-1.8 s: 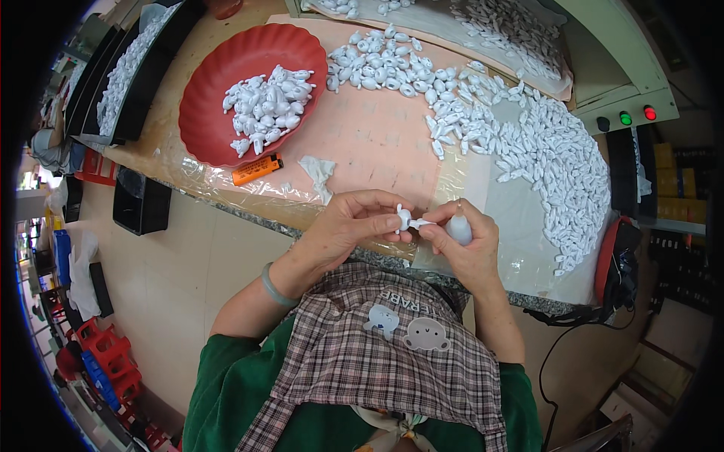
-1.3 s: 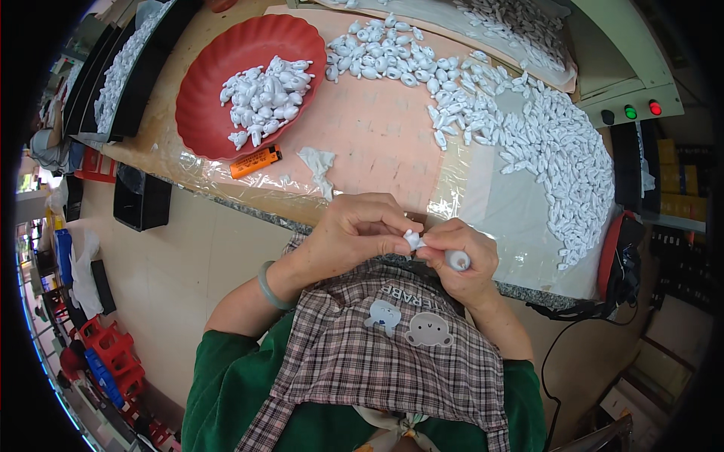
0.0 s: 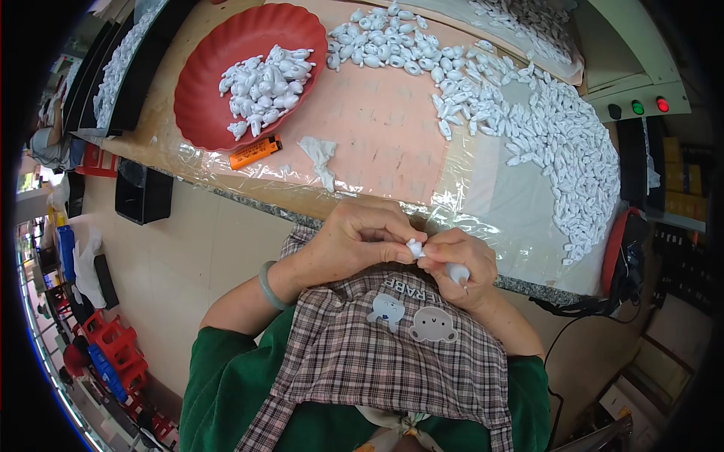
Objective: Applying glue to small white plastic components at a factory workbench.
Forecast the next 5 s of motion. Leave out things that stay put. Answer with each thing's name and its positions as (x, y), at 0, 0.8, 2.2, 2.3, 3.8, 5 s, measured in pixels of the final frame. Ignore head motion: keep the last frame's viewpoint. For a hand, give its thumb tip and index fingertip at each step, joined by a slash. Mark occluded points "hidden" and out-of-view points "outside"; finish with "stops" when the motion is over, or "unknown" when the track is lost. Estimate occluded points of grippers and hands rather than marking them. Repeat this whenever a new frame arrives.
translucent glue bottle: (458, 273) (456, 265) (451, 238) (451, 237) (433, 232) (435, 229)
rounded white plastic body: (414, 246) (413, 237) (378, 180) (377, 178) hidden hidden
slender white plastic piece: (421, 253) (421, 241) (392, 193) (388, 189) hidden hidden
left hand: (411, 261)/(420, 238) (407, 248)/(419, 230) (371, 190)/(380, 165) (368, 186)/(379, 163) (348, 64)/(370, 43) (366, 119)/(374, 109)
right hand: (415, 258)/(429, 249) (417, 246)/(430, 239) (422, 226)/(431, 215) (422, 226)/(431, 215) (415, 225)/(420, 216) (415, 221)/(420, 215)

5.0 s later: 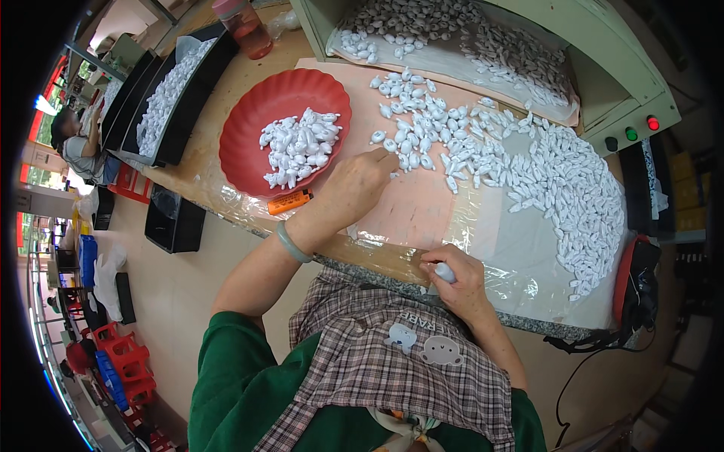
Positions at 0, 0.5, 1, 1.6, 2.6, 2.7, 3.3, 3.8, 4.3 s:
translucent glue bottle: (443, 272) (451, 267) (463, 272) (493, 258) (489, 269) (488, 269) (487, 272) (480, 277) (472, 281)
rounded white plastic body: hidden (410, 208) (432, 245) (419, 242) (423, 248) (422, 248) (423, 256) (420, 255) (416, 247)
left hand: (385, 177)/(391, 168) (410, 217)/(414, 204) (427, 251)/(440, 237) (413, 245)/(426, 228) (412, 250)/(429, 233) (412, 250)/(428, 233) (412, 254)/(430, 242) (412, 253)/(426, 246) (411, 251)/(420, 240)
right hand: (426, 266)/(430, 260) (429, 263)/(434, 253) (438, 261)/(444, 253) (475, 265)/(491, 244) (494, 281)/(508, 239) (494, 282)/(506, 240) (490, 286)/(502, 245) (480, 298)/(501, 257) (467, 299)/(487, 263)

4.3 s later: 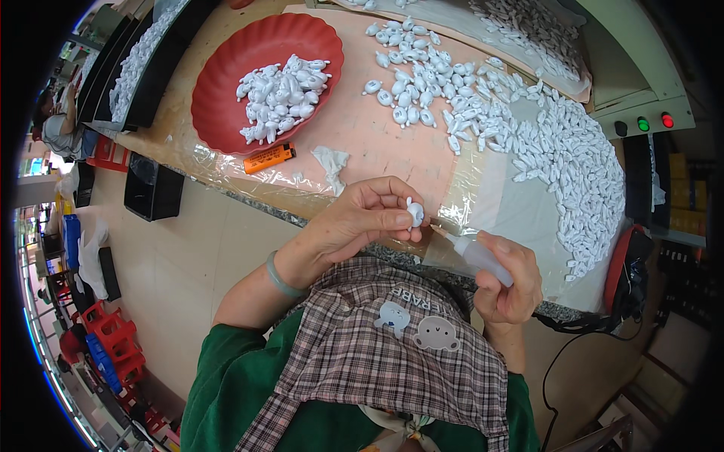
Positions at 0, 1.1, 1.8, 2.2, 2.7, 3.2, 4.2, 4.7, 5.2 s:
translucent glue bottle: (482, 258) (462, 154) (483, 205) (468, 224) (469, 242) (465, 247) (459, 281) (461, 260) (463, 239)
rounded white plastic body: (415, 212) (402, 206) (413, 205) (418, 213) (422, 228) (419, 237) (418, 262) (417, 259) (416, 231)
slender white plastic piece: hidden hidden (448, 205) (431, 219) (431, 232) (432, 239) (426, 266) (428, 251) (431, 237)
left hand: (409, 217)/(419, 204) (394, 209)/(402, 197) (407, 210)/(418, 193) (414, 224)/(422, 205) (418, 240)/(428, 219) (411, 243)/(422, 225) (412, 271)/(423, 254) (411, 271)/(421, 254) (413, 230)/(425, 212)
right hand: (475, 278)/(500, 238) (468, 159)/(460, 140) (450, 211)/(454, 199) (436, 223)/(441, 215) (430, 238)/(440, 230) (430, 243)/(435, 233) (426, 268)/(432, 261) unknown

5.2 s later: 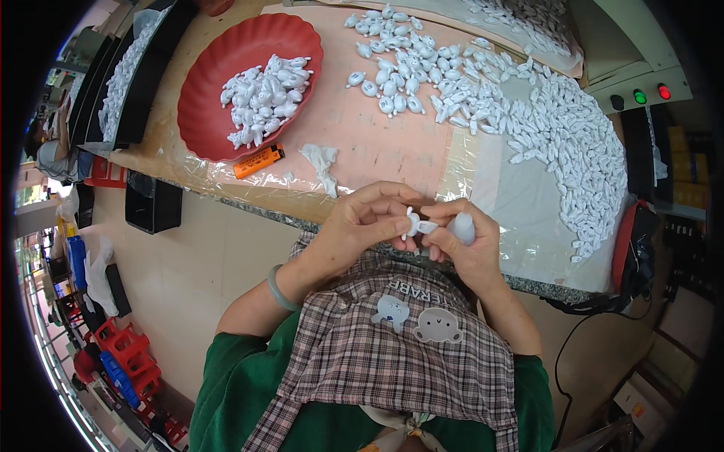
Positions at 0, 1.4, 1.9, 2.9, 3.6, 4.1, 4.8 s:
translucent glue bottle: (462, 227) (472, 221) (470, 221) (505, 212) (505, 232) (501, 232) (500, 238)
rounded white plastic body: (386, 105) hidden hidden (418, 192) (422, 201) (421, 203) (423, 216)
left hand: (408, 221)/(419, 202) (381, 112)/(393, 99) (379, 112)/(389, 100) (416, 198)/(435, 177) (414, 205)/(434, 183) (414, 207)/(434, 183) (414, 215)/(437, 197)
right hand: (430, 228)/(428, 214) (445, 214)/(447, 207) (443, 215)/(445, 209) (497, 215)/(512, 191) (512, 247)/(526, 197) (504, 246)/(517, 203) (504, 256)/(515, 211)

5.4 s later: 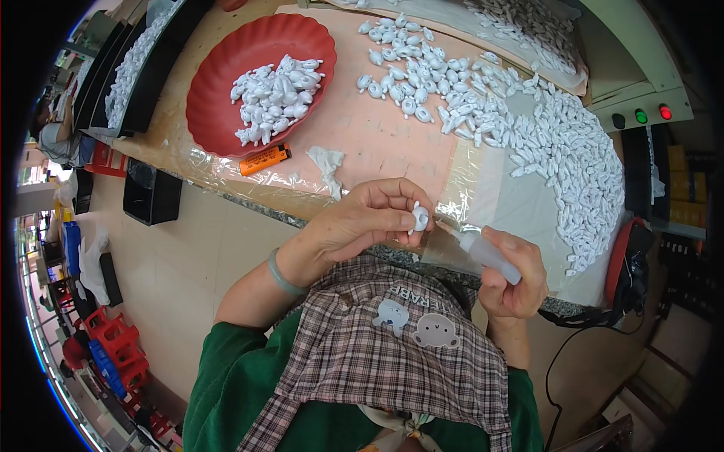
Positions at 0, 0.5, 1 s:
translucent glue bottle: (489, 254) (481, 257) (542, 210)
left hand: (415, 219)/(429, 210) (414, 217)/(423, 206) (408, 214)/(415, 201)
right hand: (475, 277)/(506, 237) (466, 277)/(498, 237) (529, 212)/(549, 194)

